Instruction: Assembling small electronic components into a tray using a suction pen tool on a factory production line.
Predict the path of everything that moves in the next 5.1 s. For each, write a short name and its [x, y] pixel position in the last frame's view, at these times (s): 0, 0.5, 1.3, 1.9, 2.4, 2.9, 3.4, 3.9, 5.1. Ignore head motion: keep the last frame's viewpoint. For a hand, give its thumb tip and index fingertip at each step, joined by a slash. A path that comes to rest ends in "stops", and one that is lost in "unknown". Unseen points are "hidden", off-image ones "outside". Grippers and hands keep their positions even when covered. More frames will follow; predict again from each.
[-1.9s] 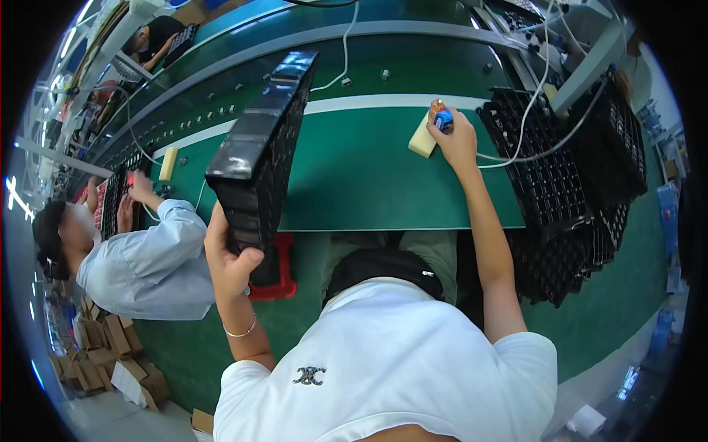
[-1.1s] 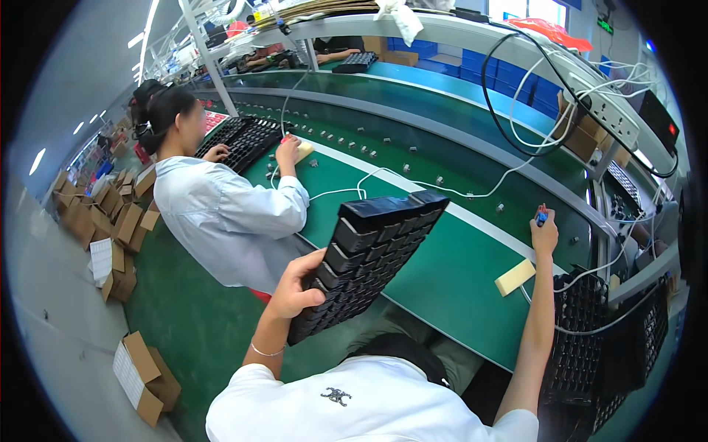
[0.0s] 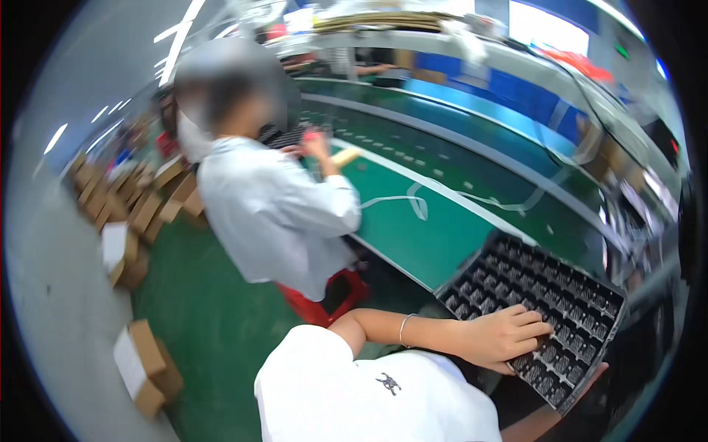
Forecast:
black plastic tray stack: [533, 315] [589, 406] outside [472, 441] stops
black tray stack with grey plugs: hidden [646, 292] [646, 292] [646, 292] [646, 292] [646, 292] [646, 292] [638, 296] [646, 309]
left hand: [506, 370]/[528, 346] [538, 417]/[553, 419] [471, 360]/[487, 358] unknown
right hand: [554, 358]/[566, 333] outside outside outside unknown

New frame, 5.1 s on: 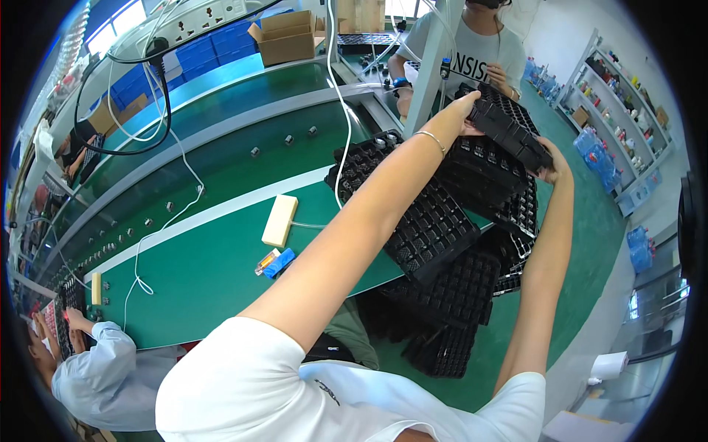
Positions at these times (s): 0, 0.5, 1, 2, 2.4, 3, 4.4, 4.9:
blue and orange corded tester tool: [275, 263] [275, 263] [275, 263] [275, 263] [275, 263] [275, 263] [275, 263] [349, 265]
black tray stack with grey plugs: [507, 127] [508, 123] [521, 112] [500, 173] [500, 191] [489, 260] [264, 255] [252, 255]
left hand: [480, 90]/[484, 108] [494, 106]/[495, 112] [502, 108]/[477, 97] [483, 184]/[464, 162] [473, 198]/[462, 173] [409, 275]/[429, 223] [189, 262]/[204, 245] [292, 279]/[282, 227]
right hand: [539, 132]/[531, 143] [541, 126]/[532, 136] [550, 126]/[539, 126] [561, 189]/[532, 185] [555, 180]/[532, 175] [590, 227]/[570, 214] [320, 276]/[311, 282] [353, 286]/[346, 257]

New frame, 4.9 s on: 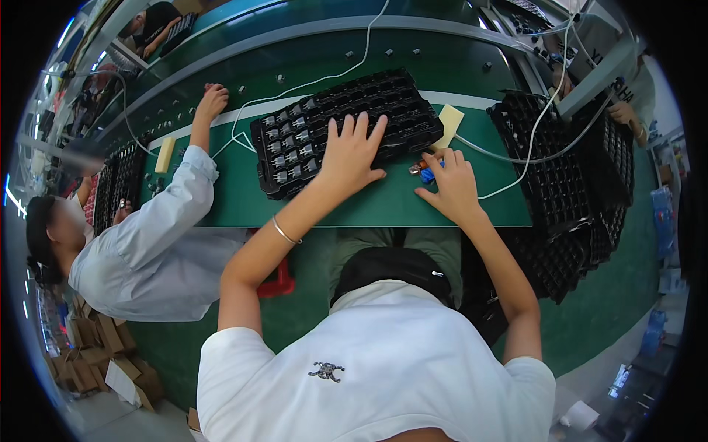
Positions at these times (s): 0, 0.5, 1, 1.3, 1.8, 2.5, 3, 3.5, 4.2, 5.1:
blue and orange corded tester tool: [428, 170] [436, 182] [478, 118] [462, 106] [467, 116] [475, 118] [463, 120] [446, 134] [447, 128] [435, 131]
black tray stack with grey plugs: [345, 130] [340, 133] [328, 132] stops
small grey plug adapter: hidden hidden hidden hidden hidden [261, 151] [324, 156] [404, 140] [425, 127] [414, 131]
left hand: [374, 163]/[383, 113] [352, 169]/[366, 134] [342, 173]/[351, 135] [277, 167]/[241, 147] [259, 166]/[247, 163] [255, 155]/[251, 160] [311, 136]/[335, 153] [408, 140]/[409, 147] [425, 128]/[426, 118] [414, 137]/[412, 127]
right hand: [425, 189]/[429, 161] [429, 189]/[437, 167] [472, 103]/[461, 98] [448, 98]/[448, 82] [450, 113]/[454, 93] [460, 113]/[464, 95] [451, 115]/[454, 98] [457, 113]/[432, 116] [444, 124]/[435, 115] [434, 121]/[422, 117]

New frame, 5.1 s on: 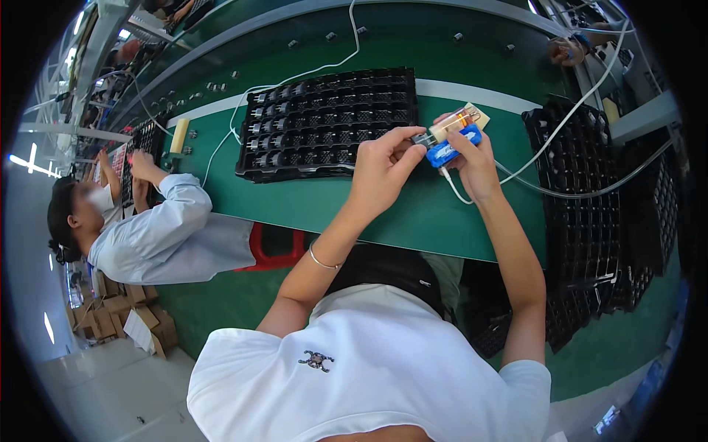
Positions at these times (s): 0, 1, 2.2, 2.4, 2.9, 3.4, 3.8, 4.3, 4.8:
blue and orange corded tester tool: [455, 138] [486, 130] [484, 95] [484, 54] [446, 86] [431, 152] [424, 152] [498, 134] [487, 131]
small grey plug adapter: hidden hidden [262, 154] [261, 153] [349, 148] [389, 161] [393, 159] [477, 134] hidden
left hand: [421, 149]/[421, 134] [253, 165]/[241, 165] [260, 154]/[254, 160] [256, 148]/[252, 151] [335, 145]/[355, 129] [390, 170]/[373, 158] [395, 167]/[379, 156] [253, 144]/[244, 145] [250, 142]/[247, 144]
right hand: [450, 130]/[439, 120] [470, 135]/[485, 118] [468, 101]/[481, 83] [471, 63]/[484, 55] [437, 75]/[438, 72] [427, 132]/[413, 126] [421, 134]/[407, 129] [483, 128]/[496, 117] [472, 135]/[488, 118]

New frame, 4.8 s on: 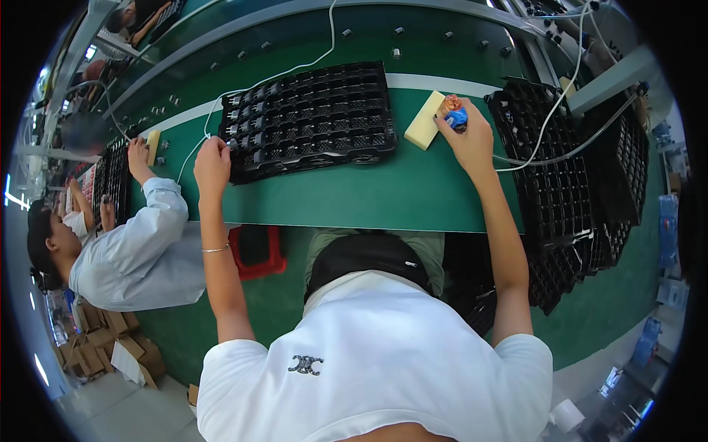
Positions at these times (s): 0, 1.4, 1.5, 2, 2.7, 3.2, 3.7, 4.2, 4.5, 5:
blue and orange corded tester tool: [454, 114] [446, 103] [446, 103] [445, 107] [443, 102] [431, 45] [408, 108] [395, 129] [444, 115] [438, 108]
small grey plug adapter: [231, 145] [280, 147] [282, 146] [294, 145] [292, 142] [309, 146] [362, 132] [368, 143] hidden hidden
left hand: [225, 146]/[222, 148] [265, 137]/[287, 134] [267, 137]/[292, 131] [283, 139]/[301, 130] [283, 138]/[294, 132] [304, 146]/[309, 134] [359, 141]/[349, 133] [371, 151]/[356, 137] [259, 140]/[245, 146] [245, 136]/[233, 141]
right hand: [440, 119]/[454, 102] [433, 109]/[447, 93] [433, 110]/[446, 94] [433, 113]/[447, 97] [427, 107]/[441, 88] [422, 53]/[430, 44] [390, 104]/[387, 89] [385, 128]/[377, 119] [427, 118]/[434, 105] [427, 115]/[442, 100]

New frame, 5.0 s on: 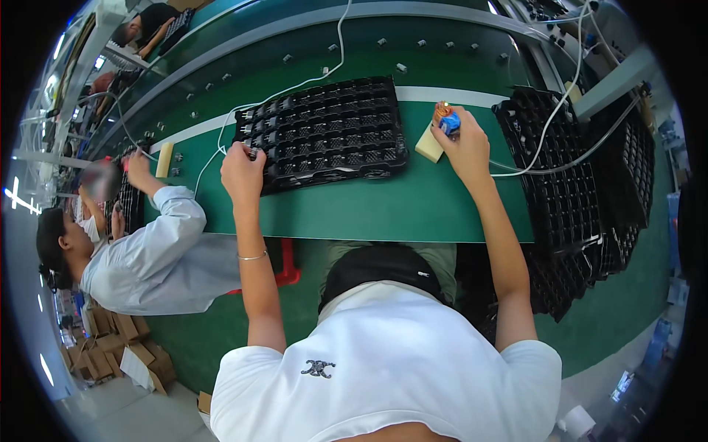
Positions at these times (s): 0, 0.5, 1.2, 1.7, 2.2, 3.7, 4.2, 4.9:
blue and orange corded tester tool: [447, 119] [453, 121] [445, 78] [442, 59] [416, 130] [454, 117] [456, 120] [448, 66]
small grey plug adapter: [252, 152] [265, 142] [298, 149] [337, 140] [389, 143] hidden hidden hidden
small grey plug adapter: hidden hidden hidden hidden hidden [257, 127] [278, 128] [314, 143]
left hand: [259, 149]/[247, 154] [269, 145]/[260, 143] [291, 151]/[298, 141] [331, 146]/[329, 138] [386, 150]/[377, 140] [248, 130]/[251, 129] [265, 127]/[282, 115] [302, 137]/[314, 129]
right hand: [436, 126]/[451, 112] [442, 128]/[456, 115] [433, 86]/[444, 72] [426, 65]/[435, 52] [401, 134]/[396, 118] [444, 125]/[458, 110] [445, 129]/[461, 112] [440, 76]/[451, 60]

